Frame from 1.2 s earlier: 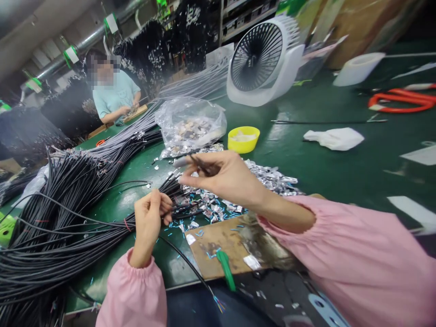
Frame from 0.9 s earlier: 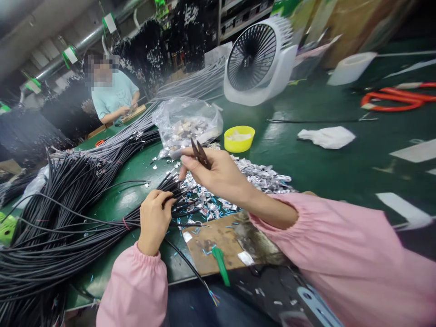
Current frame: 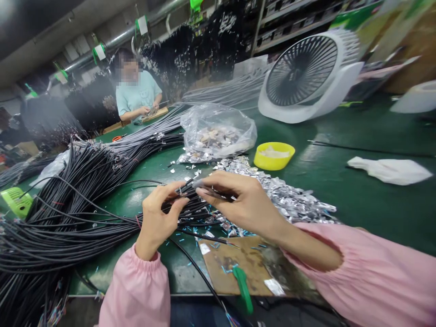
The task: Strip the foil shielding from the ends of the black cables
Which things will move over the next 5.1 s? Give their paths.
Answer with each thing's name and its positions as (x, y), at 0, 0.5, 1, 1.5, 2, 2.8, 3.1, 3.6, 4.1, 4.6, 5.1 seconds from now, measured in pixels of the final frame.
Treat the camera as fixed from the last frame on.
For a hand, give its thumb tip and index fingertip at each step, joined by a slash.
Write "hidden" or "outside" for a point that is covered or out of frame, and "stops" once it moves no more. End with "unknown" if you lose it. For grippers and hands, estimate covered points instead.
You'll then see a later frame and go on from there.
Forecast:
small dark thread snips: (217, 193) (217, 200) (218, 200) (220, 195) (221, 195) (222, 194) (221, 200) (195, 193) (196, 198) (207, 192) (204, 181)
black cable: (178, 193) (184, 199) (186, 201) (187, 199) (182, 198) (188, 198) (186, 200) (172, 199) (177, 197) (178, 193) (186, 204)
left hand: (182, 198)/(185, 184) (187, 199)/(190, 198) (190, 200)/(190, 202) (188, 200)/(190, 202) (179, 197)/(180, 209) (185, 199)/(187, 204) (183, 197)/(189, 212) (179, 194)/(179, 212) (179, 198)/(182, 206) (177, 193)/(184, 200) (188, 202)/(187, 208)
right hand: (199, 190)/(195, 193) (201, 195)/(197, 199) (200, 197)/(198, 202) (199, 191)/(194, 185) (206, 194)/(201, 190) (201, 190)/(200, 187) (205, 192)/(193, 196) (180, 190)/(178, 195) (182, 193)/(181, 199) (191, 191)/(187, 188) (188, 199)/(201, 199)

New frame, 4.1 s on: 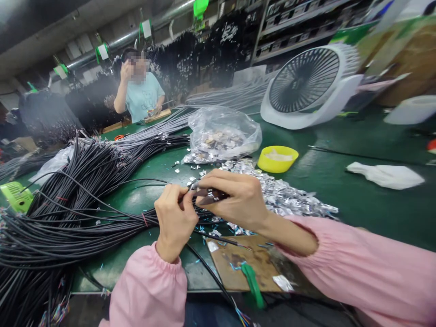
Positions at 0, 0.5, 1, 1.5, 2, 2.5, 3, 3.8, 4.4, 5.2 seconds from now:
small dark thread snips: (211, 193) (222, 188) (218, 178) (228, 177) (216, 188) (220, 183) (218, 194) (225, 193) (226, 193) (218, 189)
black cable: (188, 193) (189, 189) (197, 200) (188, 186) (190, 191) (191, 194) (189, 196) (187, 193) (186, 192) (198, 198)
left hand: (190, 195)/(193, 202) (189, 189)/(195, 196) (199, 199)/(198, 205) (189, 184)/(189, 191) (190, 189)/(195, 198) (192, 193)/(194, 201) (189, 194)/(192, 200) (187, 194)/(192, 190) (186, 192)/(190, 198) (199, 195)/(203, 212)
right hand: (197, 188)/(194, 195) (206, 186)/(200, 184) (202, 195)/(214, 195) (211, 179)/(206, 182) (207, 185)/(198, 188) (202, 187)/(205, 192) (194, 197)/(203, 202) (202, 186)/(194, 194) (202, 186)/(194, 190) (208, 188)/(208, 194)

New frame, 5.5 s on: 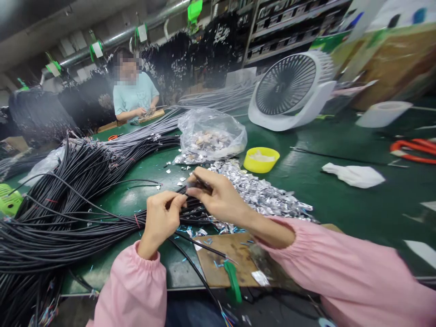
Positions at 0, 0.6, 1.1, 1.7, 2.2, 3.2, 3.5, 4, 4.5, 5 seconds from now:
small dark thread snips: (202, 184) (194, 187) (203, 179) (204, 186) (213, 179) (205, 194) (212, 190) (208, 185) (209, 195) (210, 194)
left hand: (183, 194)/(185, 208) (182, 195)/(185, 200) (182, 196)/(184, 199) (181, 195)/(185, 199) (182, 196)/(178, 189) (179, 197)/(185, 192) (182, 199)/(190, 197) (178, 196)/(178, 183) (180, 198)/(182, 193) (181, 197)/(178, 192)
right hand: (192, 189)/(194, 193) (193, 186)/(193, 191) (184, 189)/(192, 193) (185, 184)/(194, 191) (198, 173)/(199, 177) (194, 193)/(192, 200) (191, 191)/(194, 200) (189, 184)/(185, 180) (187, 191)/(179, 196) (189, 190)/(180, 194)

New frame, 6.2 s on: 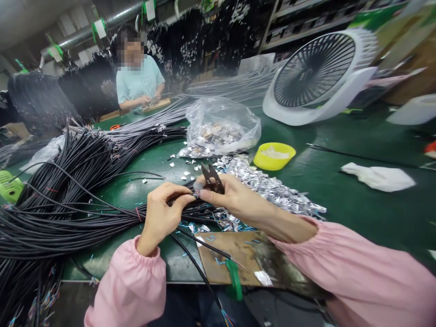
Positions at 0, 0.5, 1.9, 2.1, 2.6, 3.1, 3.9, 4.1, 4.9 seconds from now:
small dark thread snips: (213, 181) (221, 178) (222, 189) (221, 188) (217, 193) (221, 191) (220, 194) (230, 179) (228, 176)
left hand: (192, 194)/(194, 197) (191, 187)/(187, 207) (194, 193)/(193, 200) (194, 195)/(194, 201) (191, 193)/(191, 197) (191, 196)/(191, 199) (195, 193)/(191, 199) (190, 188)/(190, 198) (187, 177)/(195, 166)
right hand: (192, 191)/(199, 193) (203, 175)/(206, 181) (200, 185)/(197, 192) (202, 186)/(199, 194) (205, 191)/(198, 196) (202, 191)/(198, 193) (207, 190)/(198, 193) (215, 174)/(210, 178) (210, 171)/(202, 170)

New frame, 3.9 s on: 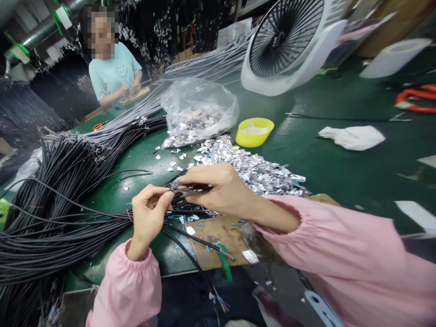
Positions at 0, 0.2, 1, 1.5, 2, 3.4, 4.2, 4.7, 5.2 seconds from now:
small dark thread snips: (196, 187) (205, 170) (202, 167) (208, 186) (201, 173) (204, 201) (183, 180) (191, 169) (189, 179)
black cable: hidden hidden (168, 168) (169, 182) (165, 185) (172, 192) (161, 191) (153, 183) (171, 187)
left hand: (173, 190)/(173, 196) (169, 185)/(173, 194) (166, 175)/(172, 162) (168, 184)/(171, 186) (167, 184)/(165, 191) (169, 187)/(178, 202) (168, 188)/(169, 201) (158, 182)/(158, 191) (172, 186)/(172, 198)
right hand: (184, 186)/(177, 189) (189, 168)/(186, 173) (185, 165)/(178, 166) (185, 180)/(177, 185) (181, 179)/(176, 161) (190, 183)/(178, 188) (169, 177)/(169, 186) (173, 173)/(169, 180) (174, 178)/(174, 185)

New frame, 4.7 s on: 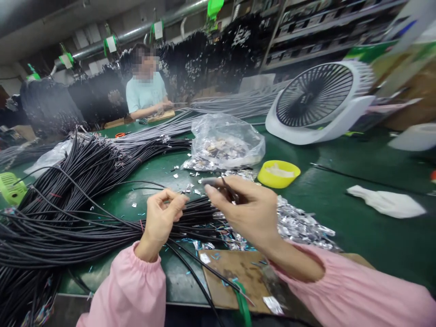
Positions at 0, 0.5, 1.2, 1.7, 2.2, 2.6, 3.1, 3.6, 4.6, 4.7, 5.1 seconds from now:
small dark thread snips: (228, 191) (221, 199) (214, 193) (219, 200) (233, 196) (239, 205) (249, 203) (255, 201) (254, 190) (260, 201) (233, 197)
black cable: (184, 195) (197, 204) (197, 193) (196, 196) (192, 202) (203, 211) (206, 211) (206, 213) (201, 201) (201, 200) (196, 199)
left hand: (193, 194)/(184, 204) (200, 203)/(196, 215) (187, 199)/(195, 203) (191, 194)/(193, 205) (189, 196)/(190, 217) (202, 210)/(201, 218) (205, 211)/(204, 219) (207, 211)/(209, 227) (197, 202)/(201, 208) (197, 200)/(202, 207) (197, 199)/(197, 202)
right hand: (207, 190)/(201, 196) (206, 196)/(203, 202) (200, 192)/(203, 200) (205, 196)/(205, 204) (210, 193)/(199, 193) (212, 202)/(212, 210) (218, 201)/(220, 208) (214, 201)/(228, 211) (211, 201)/(226, 204) (217, 198)/(226, 204) (212, 190)/(205, 195)

